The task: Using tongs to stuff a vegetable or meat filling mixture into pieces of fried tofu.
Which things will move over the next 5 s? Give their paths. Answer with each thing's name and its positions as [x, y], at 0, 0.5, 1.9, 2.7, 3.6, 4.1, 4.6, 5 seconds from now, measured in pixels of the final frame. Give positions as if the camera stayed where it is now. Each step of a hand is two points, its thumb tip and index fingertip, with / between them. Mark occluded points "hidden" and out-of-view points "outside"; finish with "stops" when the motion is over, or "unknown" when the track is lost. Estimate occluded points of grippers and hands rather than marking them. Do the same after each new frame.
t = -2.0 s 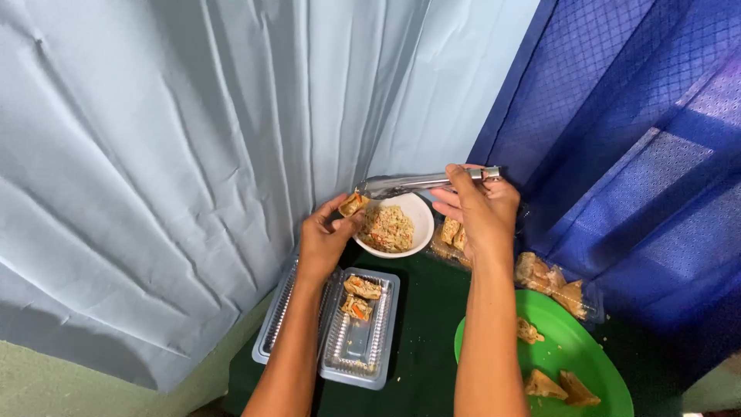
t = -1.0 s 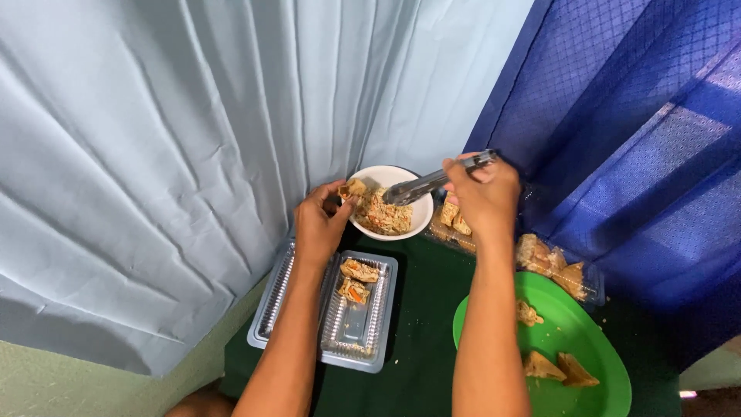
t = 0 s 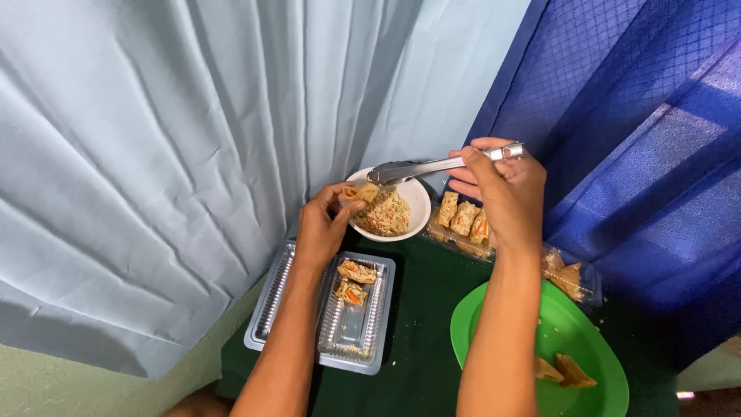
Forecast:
metal tongs: [442, 164] [453, 161] [419, 176] [420, 180] [430, 164] [586, 234] [544, 228] [500, 222]
fried tofu piece: [361, 193] [362, 192] [354, 190] [358, 192] [353, 192] [502, 214] [545, 250] [430, 219]
left hand: [366, 205]/[355, 187] [364, 202]/[352, 184] [358, 197]/[347, 182] [358, 200]/[348, 184] [361, 207]/[345, 191] [496, 232]/[491, 212] [536, 268]/[533, 246] [424, 235]/[422, 214]
right hand: [467, 151]/[472, 146] [474, 149]/[483, 146] [429, 165]/[439, 161] [425, 171]/[431, 169] [449, 151]/[454, 150] [623, 229]/[625, 226] unknown

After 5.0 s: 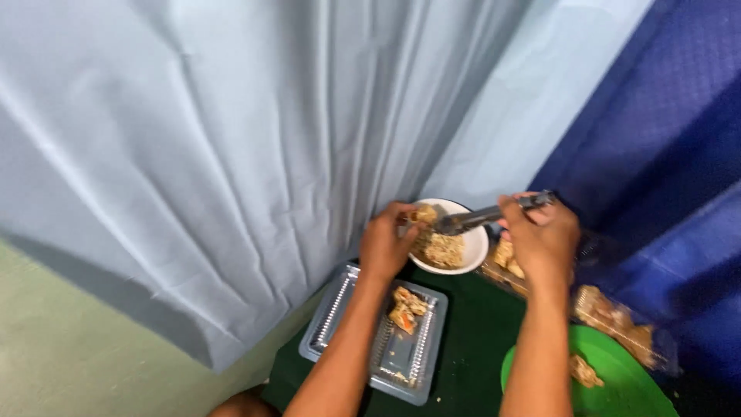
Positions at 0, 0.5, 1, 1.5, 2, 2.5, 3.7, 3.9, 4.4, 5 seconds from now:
metal tongs: [491, 214] [453, 185] [431, 195] [426, 178] [444, 185] [452, 180] [444, 185] [455, 175] [439, 171] [439, 173]
fried tofu piece: [423, 215] [373, 199] [361, 199] [359, 197] [358, 198] [365, 202] stops
left hand: [418, 230]/[415, 210] [372, 216]/[366, 198] [364, 212]/[352, 197] [362, 210]/[350, 196] [364, 210]/[348, 194] [365, 214]/[352, 198] [366, 213]/[353, 197] [364, 213]/[353, 196] [361, 209]/[356, 185] [363, 209]/[357, 181]
right hand: [505, 205]/[514, 199] [463, 174]/[473, 173] [437, 179]/[448, 185] [428, 169]/[439, 166] [452, 171]/[462, 168] [461, 166]/[466, 161] [452, 171]/[458, 166] [469, 158]/[476, 157] [458, 155]/[466, 148] [458, 161]/[464, 149]

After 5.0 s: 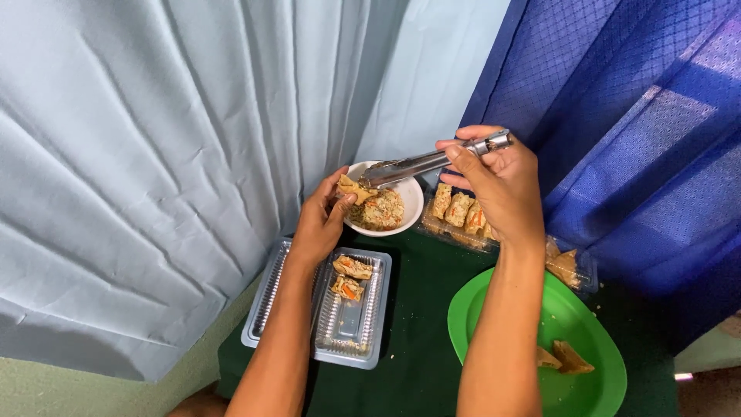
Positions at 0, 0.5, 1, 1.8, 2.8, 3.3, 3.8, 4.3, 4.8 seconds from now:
metal tongs: [435, 160] [430, 162] [432, 164] [424, 160] [434, 159] [429, 174] [435, 174] [431, 169] [426, 171]
left hand: [356, 196]/[350, 167] [360, 199]/[356, 172] [353, 197]/[351, 180] [353, 202]/[351, 174] [338, 191]/[341, 177] [336, 188]/[340, 176] stops
right hand: [455, 147]/[462, 135] [440, 159]/[449, 138] [435, 167]/[447, 141] [426, 163]/[436, 138] [444, 156]/[458, 138] [438, 159]/[452, 154] [444, 161]/[451, 154] [438, 159]/[447, 152] [431, 162]/[439, 156]

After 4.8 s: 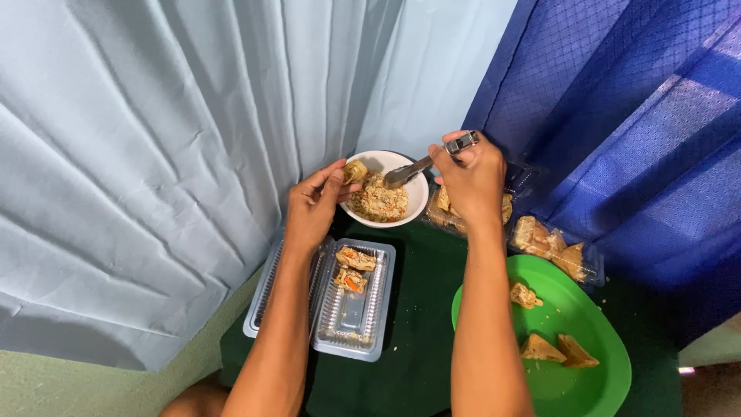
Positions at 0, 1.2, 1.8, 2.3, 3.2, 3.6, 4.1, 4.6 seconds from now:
metal tongs: [430, 160] [448, 151] [416, 162] [431, 157] [435, 155] [437, 148] [430, 147] [415, 149]
left hand: [339, 173]/[344, 160] [332, 170]/[341, 158] [327, 170]/[342, 162] [323, 169]/[340, 165] [331, 166]/[342, 165] [340, 172]/[340, 161] [340, 176]/[335, 152] [343, 178]/[338, 154]
right hand: [435, 151]/[443, 144] [460, 137]/[473, 128] [418, 153]/[432, 143] [435, 146]/[449, 137] [444, 144]/[452, 136] [455, 132]/[465, 126] [443, 132]/[454, 125] [421, 143]/[433, 130]

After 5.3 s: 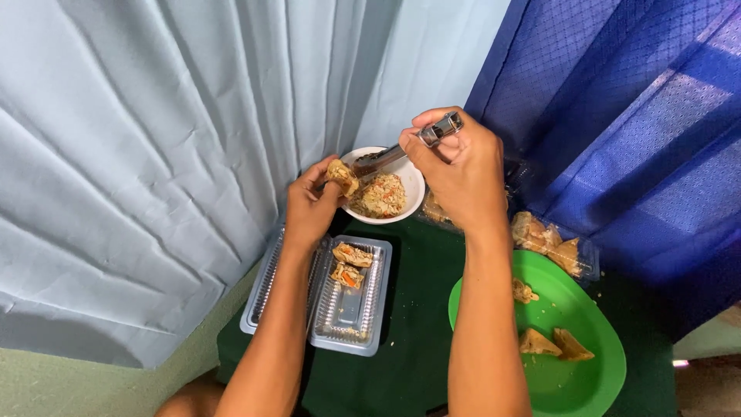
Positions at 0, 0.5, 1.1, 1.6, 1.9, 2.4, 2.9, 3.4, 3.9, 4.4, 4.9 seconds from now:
metal tongs: [403, 147] [409, 146] [427, 148] [407, 150] [391, 161] [403, 161] [420, 153] [404, 165] [424, 153] [433, 151] [432, 152]
right hand: [406, 143]/[414, 127] [415, 139]/[425, 125] [435, 137]/[446, 128] [411, 139]/[423, 131] [393, 153]/[402, 142] [407, 147]/[421, 145] [427, 143]/[438, 133] [407, 153]/[419, 143] [430, 143]/[440, 133] [438, 142]/[446, 132] [438, 143]/[445, 135]

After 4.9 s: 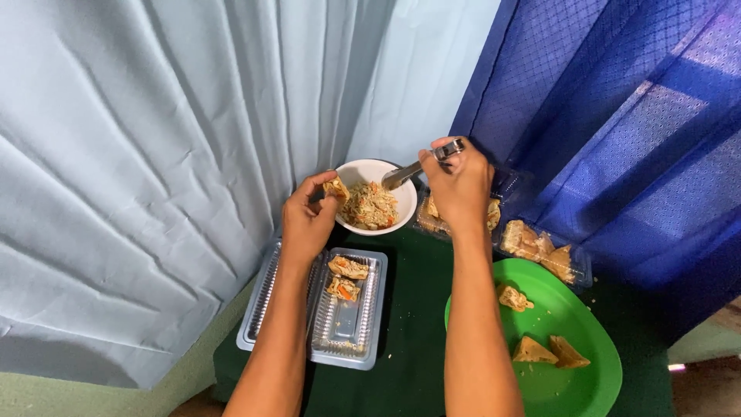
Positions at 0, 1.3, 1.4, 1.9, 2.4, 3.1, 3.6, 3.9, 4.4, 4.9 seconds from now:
metal tongs: [421, 166] [405, 152] [413, 153] [399, 169] [390, 169] [420, 172] [431, 169] [421, 152] [393, 160] [409, 153]
right hand: [428, 156]/[433, 149] [422, 137]/[434, 133] [427, 140]/[441, 134] [401, 161]/[408, 153] [393, 159]/[404, 155] [424, 159]/[434, 153] [436, 155]/[444, 149] [438, 139]/[444, 131] [400, 151]/[411, 142] [421, 140]/[433, 134]

